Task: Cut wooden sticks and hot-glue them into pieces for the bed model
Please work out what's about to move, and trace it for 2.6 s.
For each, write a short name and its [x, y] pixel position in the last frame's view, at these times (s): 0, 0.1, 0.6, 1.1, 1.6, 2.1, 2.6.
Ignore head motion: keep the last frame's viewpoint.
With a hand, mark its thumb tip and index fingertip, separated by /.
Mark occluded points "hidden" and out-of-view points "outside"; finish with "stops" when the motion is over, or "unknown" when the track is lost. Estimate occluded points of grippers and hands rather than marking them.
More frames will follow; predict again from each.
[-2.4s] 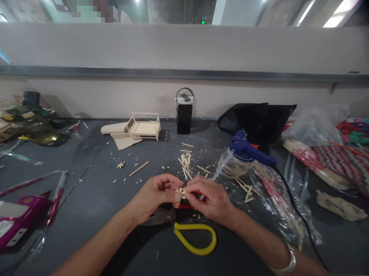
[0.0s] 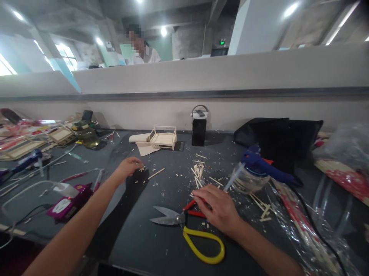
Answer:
star-shaped wooden piece: [142, 166] [143, 166] [142, 167] [151, 156] [159, 147] [166, 139] [166, 139]
star-shaped wooden piece: [142, 169] [142, 169] [142, 168] [152, 157] [161, 148] [168, 139] [168, 139]
left hand: [145, 166]/[141, 164] [145, 168]/[143, 166] [143, 172]/[142, 168] [158, 148]/[157, 150] unknown
right hand: [197, 197]/[192, 194] [198, 198]/[192, 195] [195, 200]/[190, 198] [195, 199]/[190, 198] [195, 199]/[190, 198] [196, 205]/[190, 202] [193, 221]/[184, 216]

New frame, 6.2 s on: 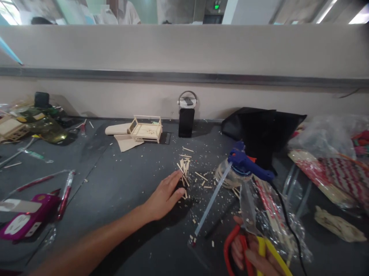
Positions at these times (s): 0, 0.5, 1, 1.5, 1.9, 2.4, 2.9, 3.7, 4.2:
red and yellow handled scissors: [252, 234] [252, 233] [251, 244] [241, 237] [237, 224] [235, 222] stops
left hand: [180, 187]/[181, 171] [161, 202]/[166, 196] [169, 206]/[171, 203] [168, 203]/[170, 207] [168, 209]/[171, 214] [171, 179]/[175, 182] [165, 181]/[170, 185] [163, 200]/[167, 198] [165, 190]/[169, 193]
right hand: [245, 245]/[233, 224] [246, 244]/[237, 215] [247, 258]/[237, 235] [258, 254]/[237, 228] [250, 236]/[234, 214] [251, 237]/[234, 214] [249, 237]/[235, 214] [249, 240]/[236, 217] [247, 235]/[236, 217]

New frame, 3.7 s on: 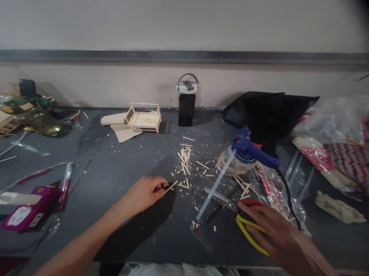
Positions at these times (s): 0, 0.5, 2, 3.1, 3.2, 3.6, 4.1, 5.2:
left hand: [164, 189]/[168, 187] [166, 180]/[170, 183] [190, 218]/[193, 225] [176, 201]/[182, 204] [178, 204]/[184, 206] [182, 206]/[185, 209] [180, 208]/[184, 211] [211, 221]/[213, 216]
right hand: [250, 224]/[237, 204] [248, 220]/[238, 203] [230, 224]/[221, 214] [225, 216]/[221, 222] [223, 216]/[218, 220] [220, 223]/[214, 217] [202, 208]/[197, 207] [223, 214]/[219, 212]

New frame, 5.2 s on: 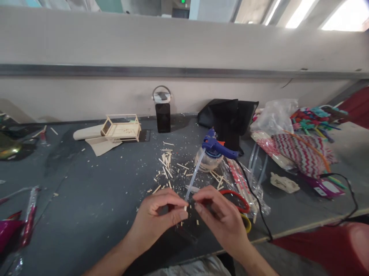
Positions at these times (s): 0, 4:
short wooden stick piece: [186, 208] [150, 165]
left hand: [187, 214]/[189, 209] [153, 169]/[154, 163]

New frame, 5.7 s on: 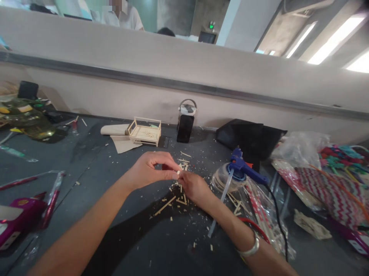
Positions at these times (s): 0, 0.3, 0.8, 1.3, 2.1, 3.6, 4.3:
short wooden stick piece: [178, 174] [180, 173] [179, 173] [179, 171] [180, 174] [185, 183] [184, 183]
left hand: [179, 174]/[181, 171] [179, 175]/[181, 172] [180, 177]/[182, 172] [180, 174]/[181, 171] [181, 177]/[182, 174] [185, 186]/[188, 183] [185, 186]/[189, 184]
right hand: [178, 179]/[176, 176] [183, 180]/[178, 182] [187, 176]/[181, 176] [186, 185]/[180, 188] [175, 197]/[174, 199] [194, 185]/[192, 181] [194, 186]/[192, 182]

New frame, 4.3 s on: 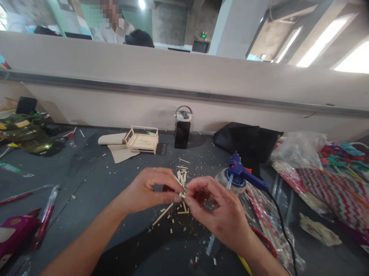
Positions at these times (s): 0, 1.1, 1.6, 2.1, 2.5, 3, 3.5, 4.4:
short wooden stick piece: [180, 195] [174, 179] [185, 184] [188, 191] [188, 193] [187, 193] [184, 185] [193, 193]
short wooden stick piece: [184, 195] [177, 181] [187, 187] [191, 192] [190, 195] [190, 196] [187, 186] [195, 192]
left hand: [182, 198]/[186, 196] [175, 184]/[175, 180] [184, 185]/[184, 181] [189, 196]/[189, 190] [189, 198]/[189, 192] [189, 198]/[189, 193] [186, 190]/[185, 186] [191, 198]/[192, 194]
right hand: [190, 197]/[188, 194] [192, 194]/[191, 183] [197, 189]/[192, 183] [195, 195]/[190, 192] [196, 194]/[191, 196] [196, 195]/[191, 198] [196, 193]/[191, 177] [196, 196]/[189, 193]

